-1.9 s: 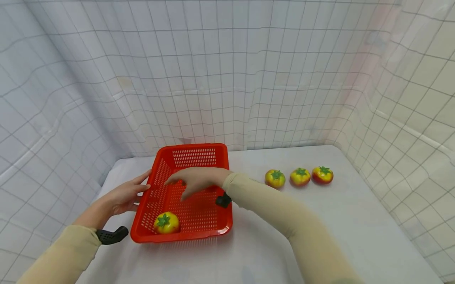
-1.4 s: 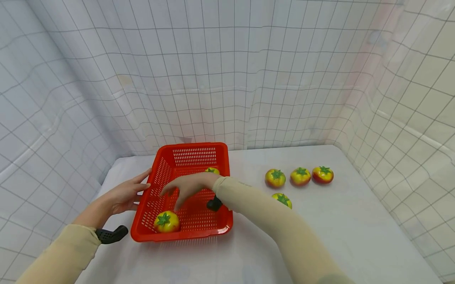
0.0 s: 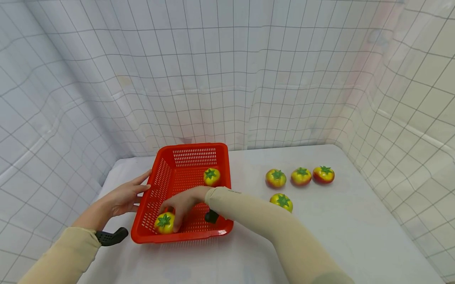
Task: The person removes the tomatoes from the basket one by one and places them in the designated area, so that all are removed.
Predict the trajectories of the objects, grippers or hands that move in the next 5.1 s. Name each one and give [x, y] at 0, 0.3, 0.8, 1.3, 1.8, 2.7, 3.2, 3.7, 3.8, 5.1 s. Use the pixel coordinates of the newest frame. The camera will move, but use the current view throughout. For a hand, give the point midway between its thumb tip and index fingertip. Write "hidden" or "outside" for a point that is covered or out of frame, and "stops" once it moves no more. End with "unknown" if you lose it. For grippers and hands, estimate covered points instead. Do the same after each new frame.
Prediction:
yellow-red tomato: [166, 223] [166, 223] [165, 223] [165, 224] [171, 210] [189, 188] [201, 179] [215, 171] [220, 170] [259, 171]
right hand: [160, 223] [160, 223] [160, 224] [160, 224] [165, 212] [181, 189] [194, 180] [209, 171] [213, 171] [253, 171]

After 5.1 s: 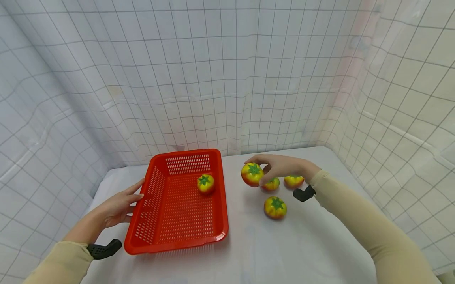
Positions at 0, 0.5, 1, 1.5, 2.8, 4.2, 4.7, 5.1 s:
yellow-red tomato: [252, 174] [269, 175] [286, 180] [296, 190] [304, 202] stops
right hand: [245, 175] [263, 175] [279, 180] [289, 190] [298, 202] stops

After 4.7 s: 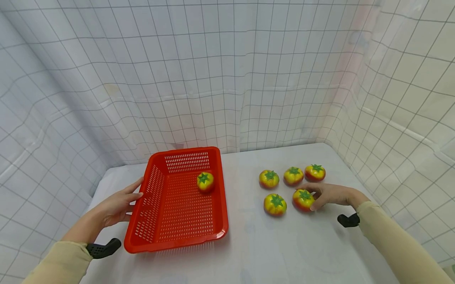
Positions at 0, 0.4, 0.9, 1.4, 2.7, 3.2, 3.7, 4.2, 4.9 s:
right hand: [297, 199] [297, 199] [297, 199] [299, 197] [293, 174] [274, 167] [249, 162] [229, 162] [201, 163]

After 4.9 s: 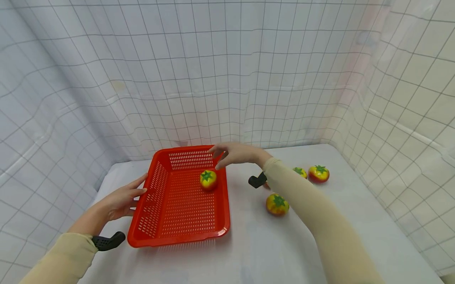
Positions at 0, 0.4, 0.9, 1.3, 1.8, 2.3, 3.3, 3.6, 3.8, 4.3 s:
yellow-red tomato: [208, 180] [208, 180] [208, 180] [208, 180] [208, 181] [207, 182] [202, 194] [200, 195] [199, 192] [199, 186]
right hand: [205, 161] [195, 164] [194, 169] [195, 175] [197, 178] [197, 183] [195, 196] [193, 196] [191, 195] [191, 187]

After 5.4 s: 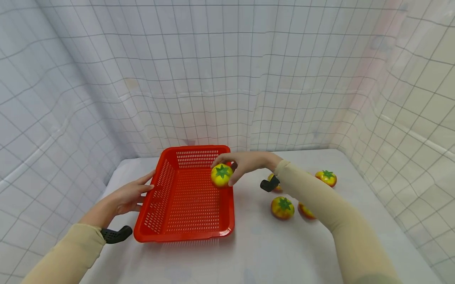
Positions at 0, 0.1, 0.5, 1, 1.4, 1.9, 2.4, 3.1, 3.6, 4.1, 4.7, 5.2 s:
yellow-red tomato: [222, 175] [224, 175] [237, 173] [254, 172] [271, 170] [286, 172] [297, 176] [315, 184] [326, 191] [333, 199] [337, 202] [337, 202]
right hand: [214, 176] [216, 176] [228, 174] [246, 171] [263, 169] [279, 171] [289, 175] [307, 183] [317, 189] [325, 197] [329, 200] [330, 200]

